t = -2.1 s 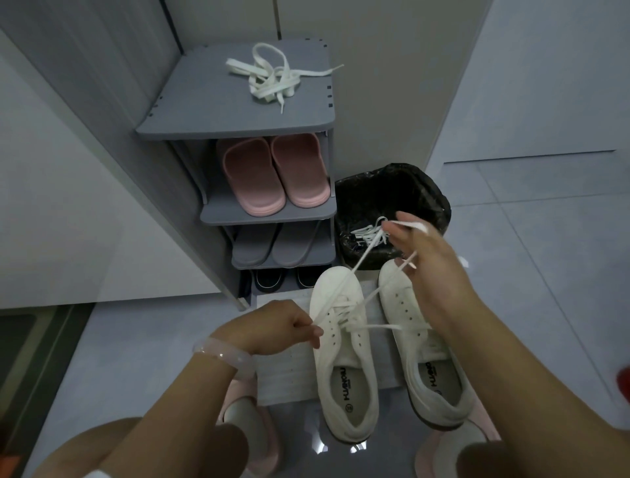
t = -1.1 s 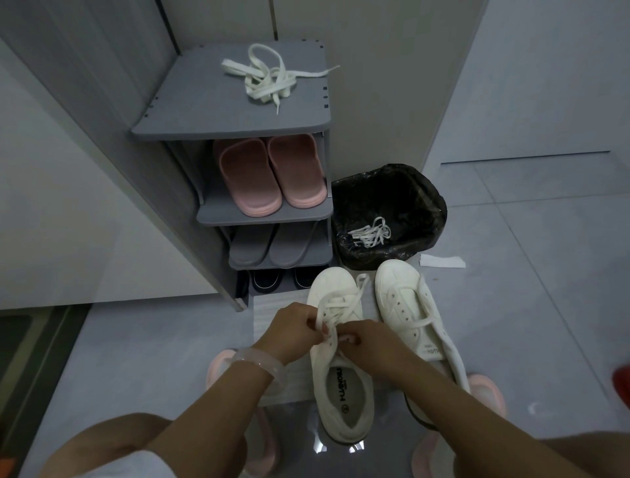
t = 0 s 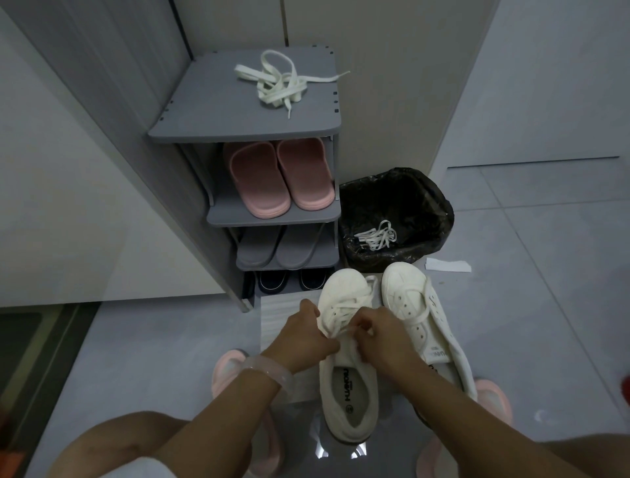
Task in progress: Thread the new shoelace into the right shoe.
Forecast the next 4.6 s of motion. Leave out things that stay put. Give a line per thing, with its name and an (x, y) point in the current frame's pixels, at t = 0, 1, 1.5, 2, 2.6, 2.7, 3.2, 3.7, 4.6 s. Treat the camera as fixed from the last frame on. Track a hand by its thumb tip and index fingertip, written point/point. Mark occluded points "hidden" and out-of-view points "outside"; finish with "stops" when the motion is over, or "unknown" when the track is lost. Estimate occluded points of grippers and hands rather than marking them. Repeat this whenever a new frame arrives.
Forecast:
white flat shoelace: (346, 310) (373, 310) (349, 318) (370, 323) (356, 317) (357, 321) (352, 319) (353, 318) (361, 320)
left hand: (339, 340)/(323, 315) (334, 338)/(324, 327) (336, 340)/(329, 327) (344, 340)/(345, 325) (344, 318)/(339, 331) (343, 315)/(334, 331) (342, 328)/(341, 329) (339, 316)/(337, 320) (348, 337)/(337, 314)
right hand: (359, 319)/(352, 326) (441, 292)/(438, 277) (365, 322)/(355, 317) (398, 297)/(390, 299) (369, 335)/(366, 341) (375, 347)/(382, 358) (350, 347)/(359, 332) (350, 348)/(365, 342) (375, 304)/(392, 315)

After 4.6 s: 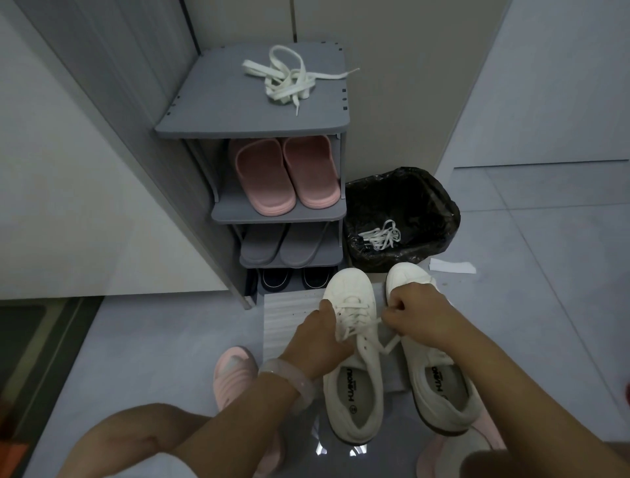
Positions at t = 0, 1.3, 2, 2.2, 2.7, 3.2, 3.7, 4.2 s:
white flat shoelace: (366, 320) (406, 292) (382, 323) (374, 322) (358, 316) stops
left hand: (352, 337)/(342, 314) (386, 326)/(381, 314) (326, 273)/(332, 282) (353, 341)/(349, 352) (352, 335)/(362, 327) (357, 336)/(365, 334) (368, 333)/(367, 336) (351, 319)/(352, 324)
right hand: (380, 304)/(397, 316) (493, 215)/(478, 205) (485, 216)/(480, 204) (400, 286)/(392, 291) (380, 330)/(375, 333) (373, 330)/(374, 329) (371, 328)/(366, 319) (360, 344)/(362, 320)

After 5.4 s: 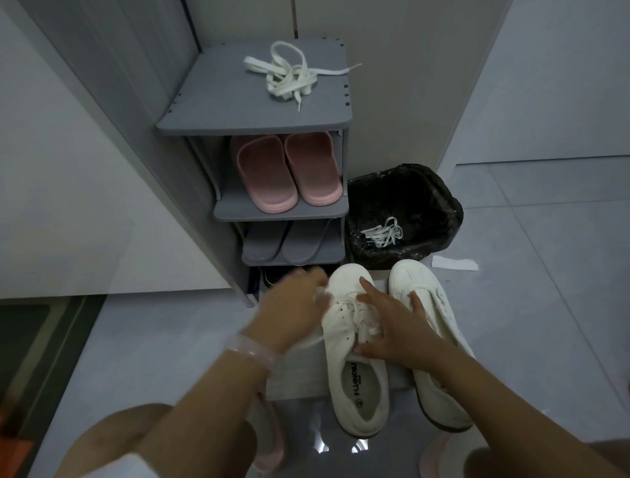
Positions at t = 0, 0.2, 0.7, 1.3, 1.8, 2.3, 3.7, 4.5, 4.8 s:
white flat shoelace: (348, 317) (354, 314) (352, 317) (348, 311) (351, 318) (354, 316) (354, 323) (374, 321) (356, 310)
left hand: (332, 295)/(327, 292) (360, 331)/(344, 331) (340, 324)/(328, 334) (354, 344)/(344, 332) (359, 344)/(347, 336) (360, 350)/(343, 343) (358, 316)/(347, 331) (340, 306)/(334, 311) (347, 297)/(346, 305)
right hand: (350, 344)/(362, 271) (348, 341)/(368, 266) (356, 330)/(357, 289) (362, 319)/(363, 323) (358, 320)/(363, 328) (389, 292)/(383, 303) (352, 344)/(355, 288) (427, 291)/(425, 261) (353, 299)/(348, 297)

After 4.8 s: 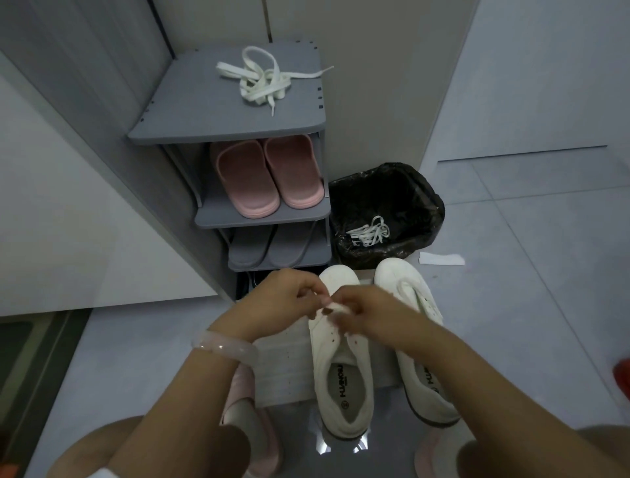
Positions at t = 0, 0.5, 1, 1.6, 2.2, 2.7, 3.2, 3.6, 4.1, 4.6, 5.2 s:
white flat shoelace: (339, 311) (361, 296) (343, 307) (341, 307) (340, 311) (340, 311) (357, 320) (341, 313) stops
left hand: (329, 299)/(329, 307) (322, 303)/(323, 337) (322, 332)/(325, 336) (327, 338)/(326, 338) (326, 341)/(328, 339) (339, 341)/(323, 318) (342, 328)/(338, 315) (331, 308)/(333, 296) (325, 318)/(328, 315) (303, 316)/(306, 317) (336, 352)/(324, 350)
right hand: (335, 301)/(330, 299) (398, 237)/(384, 226) (344, 329)/(342, 343) (340, 336)/(336, 335) (337, 340)/(335, 332) (357, 313)/(352, 315) (381, 274)/(376, 286) (349, 335)/(352, 325) (361, 334)/(359, 322) (341, 341)/(349, 337) (356, 319)/(368, 321)

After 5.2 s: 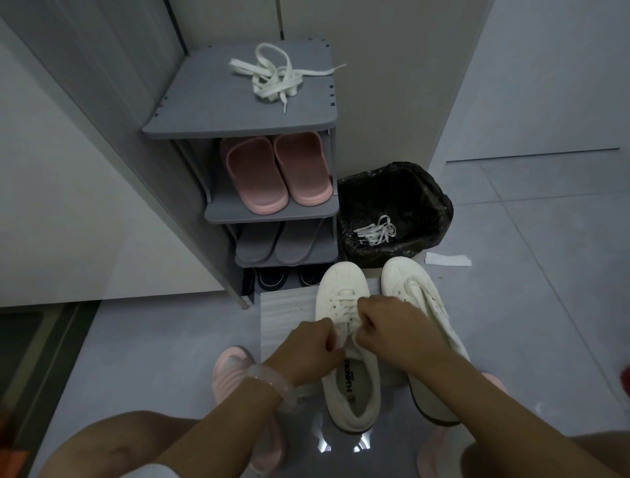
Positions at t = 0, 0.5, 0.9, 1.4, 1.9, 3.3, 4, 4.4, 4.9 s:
white flat shoelace: (345, 313) (367, 315) (364, 313) (363, 313) (363, 315) (355, 317) (362, 315) (363, 297) (382, 313)
left hand: (342, 348)/(331, 346) (346, 342)/(335, 335) (346, 322)/(335, 331) (335, 312)/(337, 306) (329, 330)/(330, 316) (352, 329)/(341, 314) (365, 333)/(354, 328) (356, 283)/(370, 295) (328, 289)/(320, 296)
right hand: (363, 316)/(376, 318) (411, 271)/(418, 276) (399, 272)/(407, 278) (391, 279)/(398, 284) (397, 275)/(404, 281) (363, 330)/(380, 342) (376, 307)/(368, 308) (380, 264)/(367, 262) (463, 207)/(466, 184)

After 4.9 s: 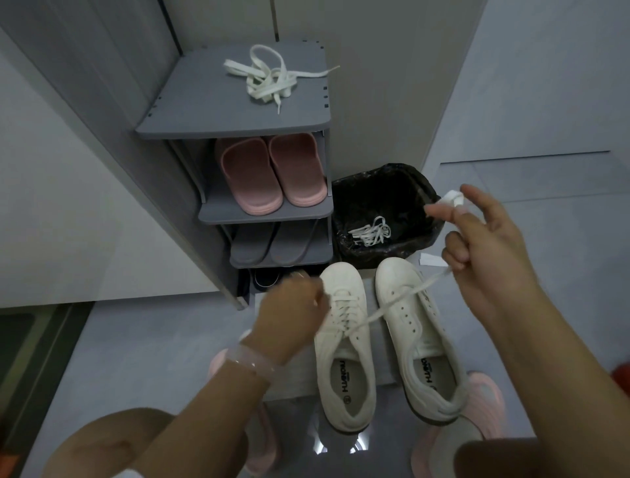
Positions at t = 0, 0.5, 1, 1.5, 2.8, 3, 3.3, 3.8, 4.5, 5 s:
white flat shoelace: (374, 313) (378, 302) (384, 323) (351, 318) (345, 313) (338, 314) (331, 325) (336, 320) (340, 319) (344, 319)
left hand: (321, 290)/(313, 297) (325, 310)/(336, 301) (350, 332)/(350, 329) (344, 339)/(362, 330) (346, 324)/(350, 331) (318, 274)/(323, 285) (293, 267)/(290, 282) (332, 304)/(327, 327) (330, 303)/(320, 313) (346, 335)/(332, 335)
right hand: (454, 208)/(456, 186) (488, 196)/(459, 205) (506, 206)/(478, 197) (365, 331)/(366, 337) (350, 335)/(344, 302) (354, 339)/(350, 310) (348, 342)/(350, 309) (349, 344)/(337, 307) (348, 322)/(351, 310) (356, 340)/(359, 332)

